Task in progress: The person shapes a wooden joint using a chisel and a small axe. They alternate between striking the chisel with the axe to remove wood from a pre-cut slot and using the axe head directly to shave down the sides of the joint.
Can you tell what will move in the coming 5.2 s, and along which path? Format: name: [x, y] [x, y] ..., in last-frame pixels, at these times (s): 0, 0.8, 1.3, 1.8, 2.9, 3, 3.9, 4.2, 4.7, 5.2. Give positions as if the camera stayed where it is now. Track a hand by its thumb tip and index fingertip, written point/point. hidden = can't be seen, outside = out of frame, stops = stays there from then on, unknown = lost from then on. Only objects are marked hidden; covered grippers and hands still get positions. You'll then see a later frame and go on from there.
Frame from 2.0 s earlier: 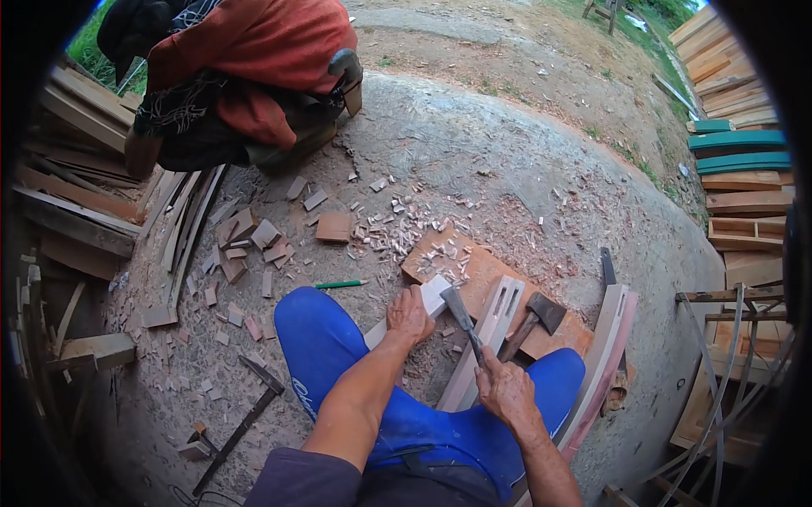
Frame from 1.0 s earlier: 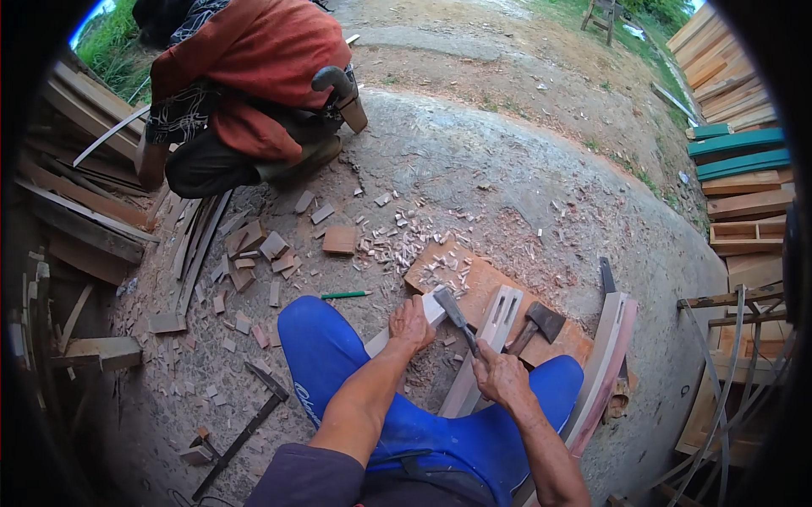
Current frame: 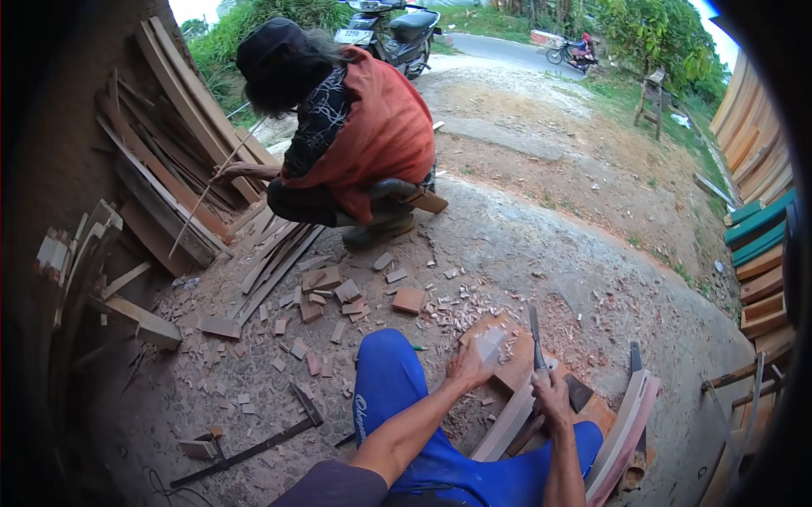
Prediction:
wood-handled chisel: [538, 352] [551, 318] stops
small axe: [567, 399] [567, 399] [567, 399] [567, 399] [567, 399] [567, 399] [554, 391] [564, 393] [619, 374] [601, 357]
short wooden piece with tenons: [480, 355] [507, 356] [520, 345] [494, 342] [553, 349] [548, 345] [530, 358] [542, 346] [570, 345] [558, 360]
left hand: [489, 366]/[470, 337] [516, 327]/[526, 312] [518, 292]/[532, 302] [476, 289]/[502, 300] [545, 340]/[541, 328] [549, 334]/[545, 323] [533, 366]/[532, 355] [550, 364]/[550, 355] [572, 360]/[578, 330] [573, 367]/[577, 345]
right hand: [533, 378]/[535, 375] [532, 331]/[541, 330] [531, 390]/[515, 383] [489, 401]/[490, 382] [548, 418]/[566, 398] [547, 415]/[565, 393] [529, 406]/[546, 407] [546, 399]/[552, 402] [604, 400]/[632, 376] [604, 398]/[618, 359]

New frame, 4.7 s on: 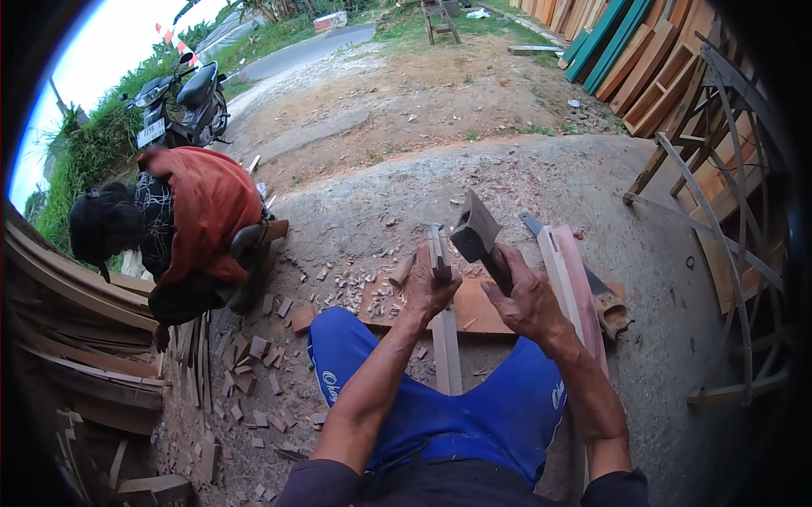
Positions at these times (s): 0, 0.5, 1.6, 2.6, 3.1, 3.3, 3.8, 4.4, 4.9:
small axe: [488, 251] [450, 251] [471, 205] [479, 211] [460, 267] [460, 256] [471, 256] [469, 242] [468, 218]
short wooden piece with tenons: [439, 260] [440, 279] [446, 266] [446, 270] [443, 293] [444, 287] [437, 280] [444, 285] [444, 285]
left hand: [455, 270]/[437, 243] [461, 275]/[450, 255] [459, 282]/[443, 254] [460, 284]/[450, 268] [460, 289]/[455, 277] [459, 282]/[452, 265] [460, 282]/[434, 253] [439, 250]/[435, 243] [439, 253]/[436, 245]
right hand: [491, 283]/[500, 243] [482, 282]/[464, 240] [493, 253]/[490, 228] [489, 260]/[487, 240] [492, 283]/[486, 269] [495, 273]/[487, 259] [481, 281]/[490, 265] [494, 252]/[481, 241] [484, 233]/[477, 224]

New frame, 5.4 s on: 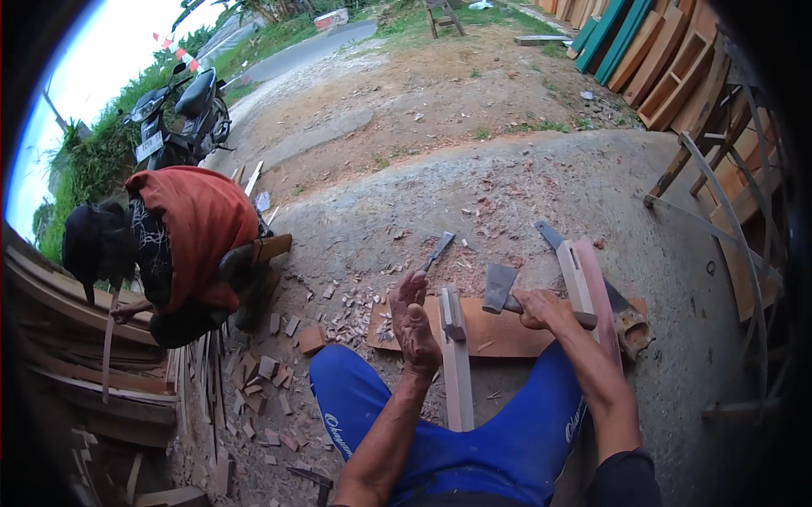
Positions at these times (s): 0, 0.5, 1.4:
small axe: [516, 300] [529, 325] [523, 324]
left hand: [414, 300]/[411, 278] [450, 348]/[446, 347] [478, 360]/[442, 347]
right hand: [530, 310]/[520, 299] [533, 336]/[531, 323] [525, 337]/[524, 325]

